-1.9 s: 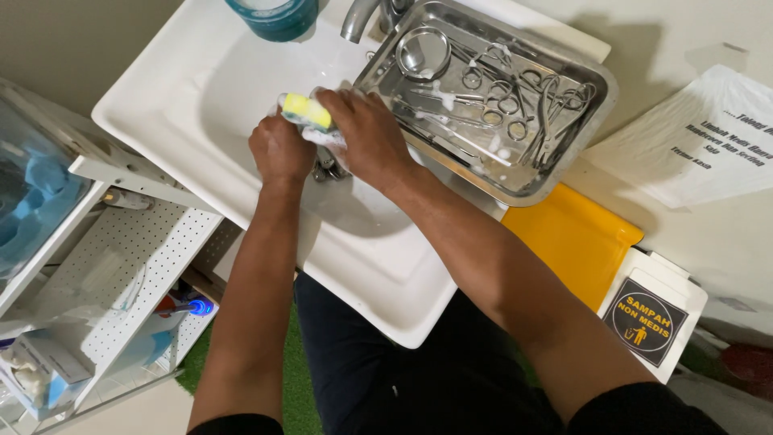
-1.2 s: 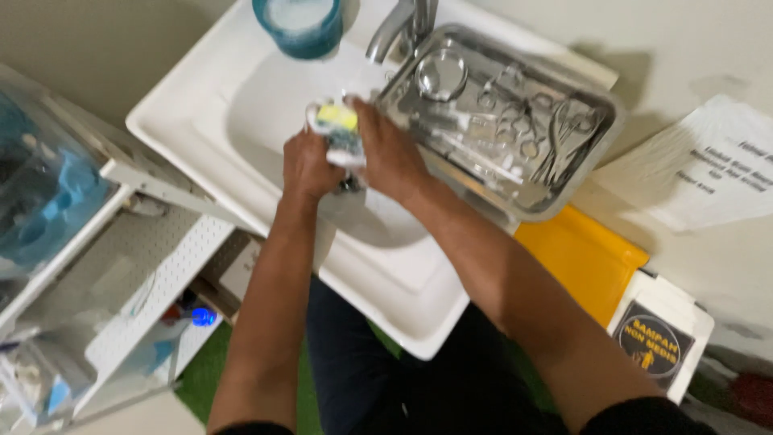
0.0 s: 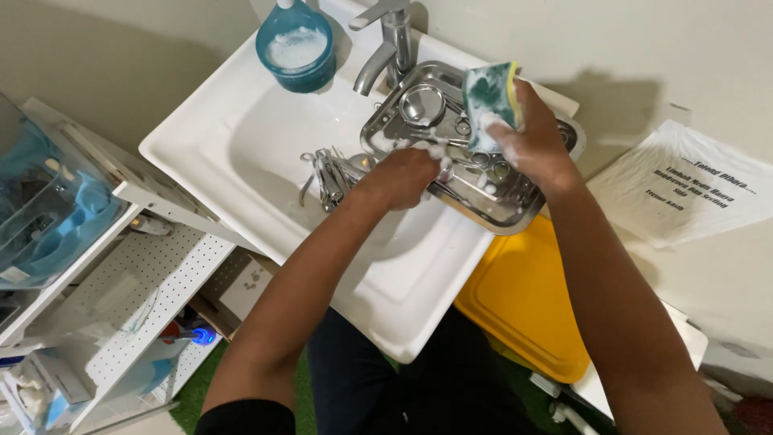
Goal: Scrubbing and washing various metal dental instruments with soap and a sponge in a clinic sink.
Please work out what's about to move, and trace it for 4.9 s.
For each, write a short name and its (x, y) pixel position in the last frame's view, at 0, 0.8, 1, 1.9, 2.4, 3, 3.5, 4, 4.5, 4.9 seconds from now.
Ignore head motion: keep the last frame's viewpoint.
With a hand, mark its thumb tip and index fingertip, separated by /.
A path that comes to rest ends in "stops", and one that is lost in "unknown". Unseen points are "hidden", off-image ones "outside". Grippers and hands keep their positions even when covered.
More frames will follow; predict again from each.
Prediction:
yellow and green sponge: (492, 106) (514, 83) (425, 121) (357, 116) (351, 166) (348, 168) (353, 134) (364, 100) (354, 149) (340, 170)
flat metal dental tweezers: hidden (434, 141) (416, 144) (351, 156) hidden hidden (348, 174) (343, 171) (344, 195) (336, 186)
left hand: (421, 191)/(434, 181) (406, 145)/(414, 129) (385, 149)/(392, 139) (348, 186)/(347, 167) (342, 196)/(328, 164) (348, 205)/(342, 173) (346, 203)/(322, 166) (353, 204)/(341, 172) (324, 172)/(332, 159) (307, 159)/(317, 147)
right hand: (488, 128)/(502, 83) (511, 101)/(522, 59) (444, 151)/(440, 91) (369, 139)/(359, 90) (371, 180)/(346, 143) (360, 181)/(342, 150) (364, 152)/(352, 109) (374, 119)/(371, 80) (362, 164)/(364, 128) (347, 190)/(334, 137)

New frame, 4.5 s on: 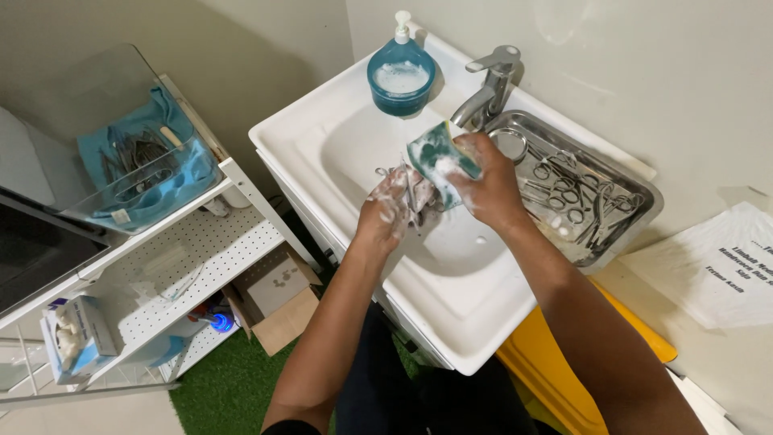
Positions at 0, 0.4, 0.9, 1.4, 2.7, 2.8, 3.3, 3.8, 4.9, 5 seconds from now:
yellow and green sponge: (442, 161) (426, 175) (430, 177) (427, 186) (421, 193) (423, 184) (419, 188) (415, 219) (435, 185) (411, 177)
flat metal dental tweezers: (413, 202) (404, 193) (406, 190) (398, 183) (398, 184) (397, 184) (393, 183) (390, 183) (393, 188) (388, 181)
left hand: (402, 177)/(410, 168) (386, 163)/(396, 156) (380, 159)/(392, 152) (376, 158)/(389, 148) (382, 163)/(395, 153) (393, 171)/(399, 152) (390, 161)/(403, 150) (367, 162)/(377, 156) (381, 148)/(399, 148) (382, 151)/(410, 135)
right hand: (445, 175)/(455, 145) (427, 194)/(430, 146) (428, 193)/(428, 150) (427, 213)/(433, 169) (423, 211)/(426, 183) (425, 203)/(429, 178) (419, 202)/(427, 175) (435, 233)/(413, 212) (448, 206)/(431, 177) (427, 199)/(414, 166)

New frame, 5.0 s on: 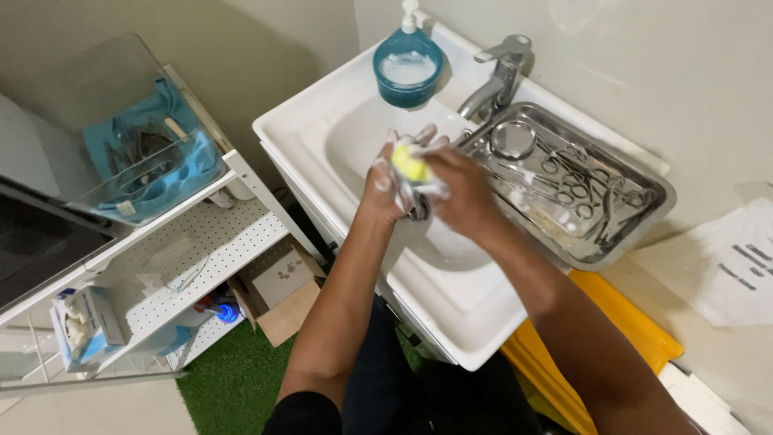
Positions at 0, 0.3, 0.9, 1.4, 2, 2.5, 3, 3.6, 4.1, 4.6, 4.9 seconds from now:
yellow and green sponge: (413, 168) (450, 173) (463, 170) (438, 180) (559, 142) (613, 146) (641, 139) (497, 151) (454, 155) (443, 155) (442, 145)
flat metal dental tweezers: (390, 172) (377, 156) (396, 182) hidden hidden hidden hidden hidden hidden hidden hidden
left hand: (383, 141)/(412, 125) (365, 130)/(374, 132) (387, 179)/(382, 180) (388, 159)/(383, 155) (479, 153)/(488, 144) (519, 177)/(523, 176) (529, 181)/(525, 174) (458, 184)/(463, 182) (433, 189)/(435, 178) (429, 187)/(433, 172) (423, 190)/(430, 172)
right hand: (430, 191)/(416, 157) (456, 194)/(454, 165) (466, 191)/(470, 161) (445, 205)/(450, 163) (554, 148)/(586, 117) (617, 145)/(626, 134) (646, 136)/(654, 123) (495, 167)/(504, 131) (453, 169)/(458, 130) (463, 170)/(454, 145) (471, 150)/(454, 136)

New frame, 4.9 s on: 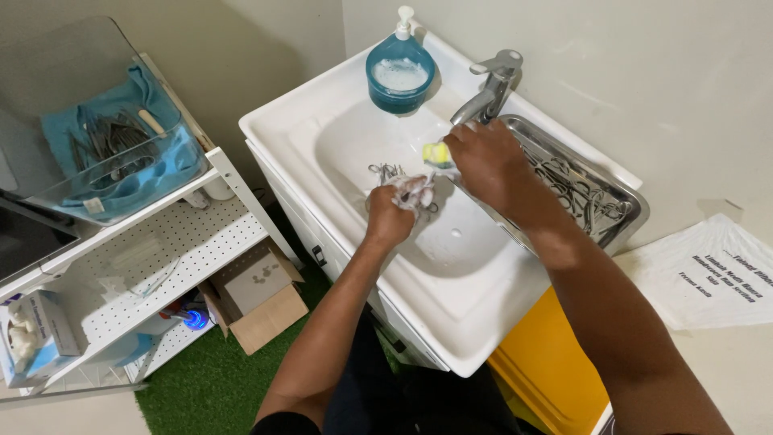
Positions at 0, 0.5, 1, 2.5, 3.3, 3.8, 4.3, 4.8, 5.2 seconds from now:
yellow and green sponge: (438, 156) (431, 157) (459, 178) (486, 128) (458, 146) (406, 214) (416, 194) (439, 209) (431, 205)
thin metal dental probe: (430, 179) (424, 181) (425, 183) (433, 174) (421, 174) (384, 169) (386, 169) (410, 167) (429, 158)
left hand: (414, 199)/(423, 181) (416, 196)/(421, 180) (415, 197)/(426, 179) (420, 199)/(434, 182) (414, 217)/(427, 172) (382, 172)/(391, 163) (384, 165)/(395, 161) (415, 188)/(427, 177) (428, 209)/(423, 200)
right hand: (466, 162)/(450, 148) (451, 158)/(444, 145) (466, 166)/(456, 162) (484, 129)/(494, 104) (454, 151)/(464, 121) (427, 228)/(409, 205) (422, 220)/(429, 177) (438, 203)/(431, 194) (448, 192)/(459, 139)

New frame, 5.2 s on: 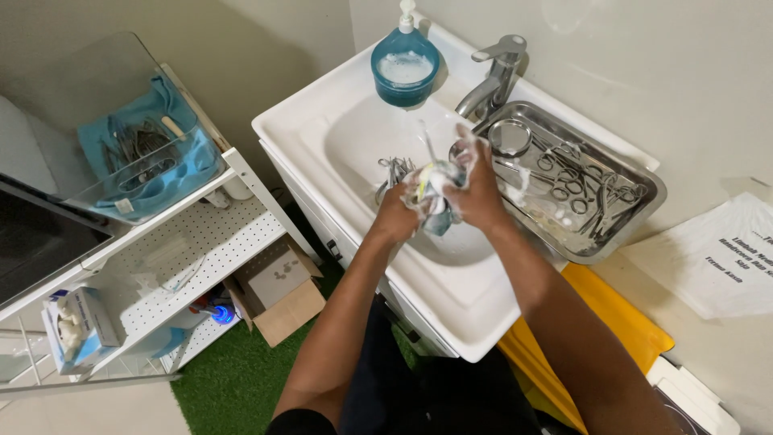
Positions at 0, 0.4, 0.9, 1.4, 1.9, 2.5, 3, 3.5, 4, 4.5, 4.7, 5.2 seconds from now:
yellow and green sponge: (435, 197) (438, 201) (436, 192) (439, 196) (437, 194) (440, 198) (430, 192) (436, 201) (435, 206) (354, 164) (358, 166) (375, 170)
thin metal dental probe: (430, 150) (454, 167) (444, 173) (462, 152) (451, 176) (454, 181) (465, 161) (463, 166) (465, 174) (421, 157) (408, 180) hidden
left hand: (432, 201)/(428, 193) (419, 191)/(425, 174) (434, 191)/(435, 169) (420, 180)/(431, 168) (417, 183)/(425, 176) (417, 185)/(430, 180) (407, 183)/(414, 174) (415, 189)/(429, 180) (421, 189)/(436, 179) (340, 177)/(344, 173) (342, 178)/(347, 171) (362, 173)/(358, 167)
right hand: (450, 184)/(459, 129) (463, 144)/(452, 141) (456, 157)/(446, 154) (492, 136)/(481, 120) (464, 154)/(459, 150) (480, 164)/(463, 152) (499, 131)/(489, 128) (492, 140)/(484, 127) (493, 150)/(480, 133) (447, 161)/(455, 140) (419, 184)/(419, 175) (418, 221)/(410, 208)

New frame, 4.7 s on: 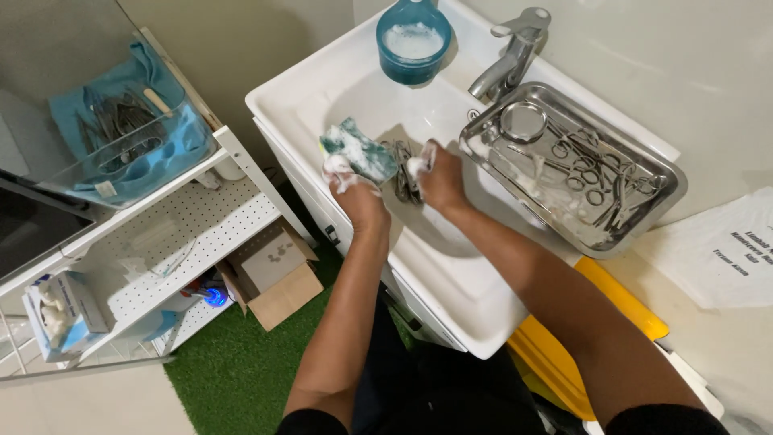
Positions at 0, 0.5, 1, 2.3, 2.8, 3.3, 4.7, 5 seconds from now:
yellow and green sponge: (359, 151) (376, 155) (414, 159) (419, 162) (423, 168) stops
left hand: (341, 164)/(346, 156) (363, 159)/(358, 152) (417, 172)/(407, 163) (419, 175)/(407, 161) (424, 177)/(398, 141) (428, 179)/(406, 147) stops
right hand: (422, 170)/(422, 160) (422, 210)/(414, 196) (586, 144)/(577, 133) (572, 175)/(572, 171) (573, 174)/(562, 168) (547, 192)/(532, 165) (558, 191)/(554, 166) (538, 157)/(541, 154)

